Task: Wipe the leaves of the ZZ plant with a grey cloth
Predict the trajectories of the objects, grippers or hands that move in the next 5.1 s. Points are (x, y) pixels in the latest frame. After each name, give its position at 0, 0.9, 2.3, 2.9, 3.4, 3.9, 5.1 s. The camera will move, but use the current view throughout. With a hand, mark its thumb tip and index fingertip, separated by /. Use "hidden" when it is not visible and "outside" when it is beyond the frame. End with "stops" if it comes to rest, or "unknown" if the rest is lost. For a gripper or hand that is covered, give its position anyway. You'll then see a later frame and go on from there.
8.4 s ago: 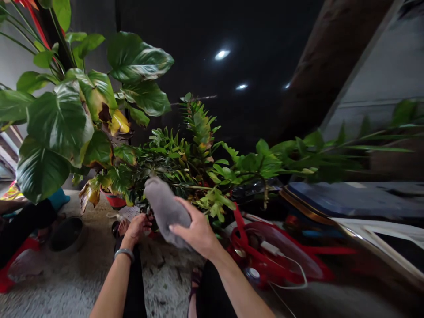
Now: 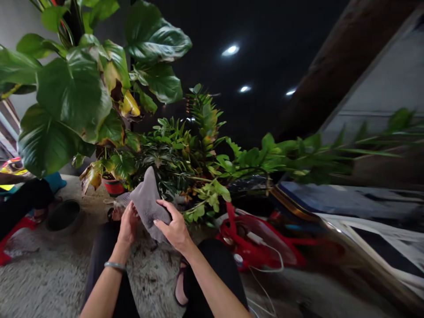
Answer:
grey cloth with yellow underside: (148, 205) (146, 221) hidden (158, 162) (144, 171) hidden (128, 166)
left hand: (135, 206)/(137, 202) (151, 217)/(142, 209) unknown
right hand: (157, 222)/(154, 203) (168, 185)/(172, 182) (173, 195)/(178, 199) (174, 196)/(178, 200) (172, 195)/(176, 198) (173, 196)/(178, 199) (175, 194)/(180, 199)

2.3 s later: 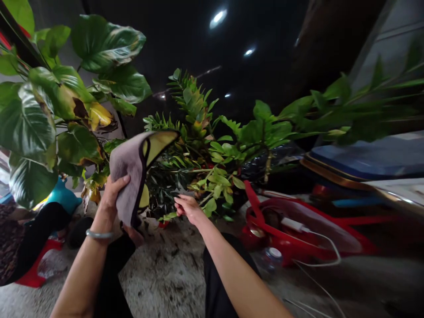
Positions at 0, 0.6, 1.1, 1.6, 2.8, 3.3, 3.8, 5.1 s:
grey cloth with yellow underside: hidden (137, 171) (128, 182) hidden (113, 179) (127, 181) hidden (141, 180)

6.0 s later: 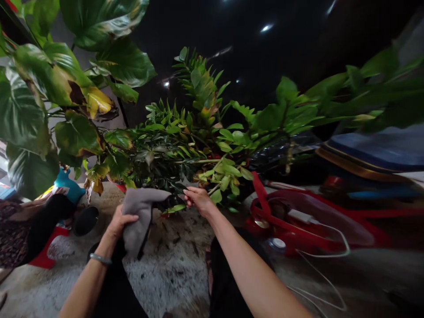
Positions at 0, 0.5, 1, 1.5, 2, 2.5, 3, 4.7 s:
grey cloth with yellow underside: (140, 216) (143, 216) (134, 188) (131, 173) (125, 164) (143, 174) (162, 172) (161, 183)
left hand: (139, 218)/(138, 208) (145, 217)/(137, 210) (137, 195)/(131, 190) (133, 180)/(125, 178) (125, 175)/(116, 175) (143, 187)/(132, 185) (154, 181)/(145, 169) (148, 188)/(141, 178)

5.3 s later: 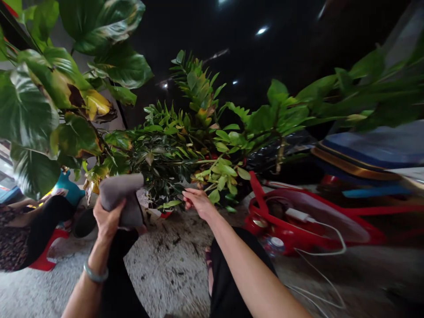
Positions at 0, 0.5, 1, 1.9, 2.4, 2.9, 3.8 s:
grey cloth with yellow underside: (123, 197) (130, 213) (148, 217) (158, 155) (160, 212) (162, 223) (184, 182)
left hand: (125, 200)/(115, 196) (129, 213)/(121, 211) (146, 217)/(140, 208) (157, 173)/(148, 167) (158, 215)/(151, 203) (165, 238)/(159, 223) (143, 202)/(142, 201)
right hand: (178, 192)/(183, 194) (180, 193)/(183, 194) (178, 193)/(181, 193) (178, 193)/(181, 195) (179, 194)/(180, 196) (159, 237)/(159, 218) (167, 189)/(172, 183)

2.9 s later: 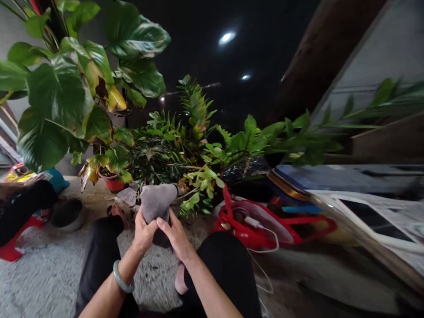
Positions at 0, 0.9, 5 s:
grey cloth with yellow underside: (158, 207) (181, 176) (155, 213)
left hand: (161, 218)/(155, 207) (140, 191)/(137, 191) unknown
right hand: (156, 217)/(155, 204) (169, 179)/(171, 176) (157, 193)/(155, 198)

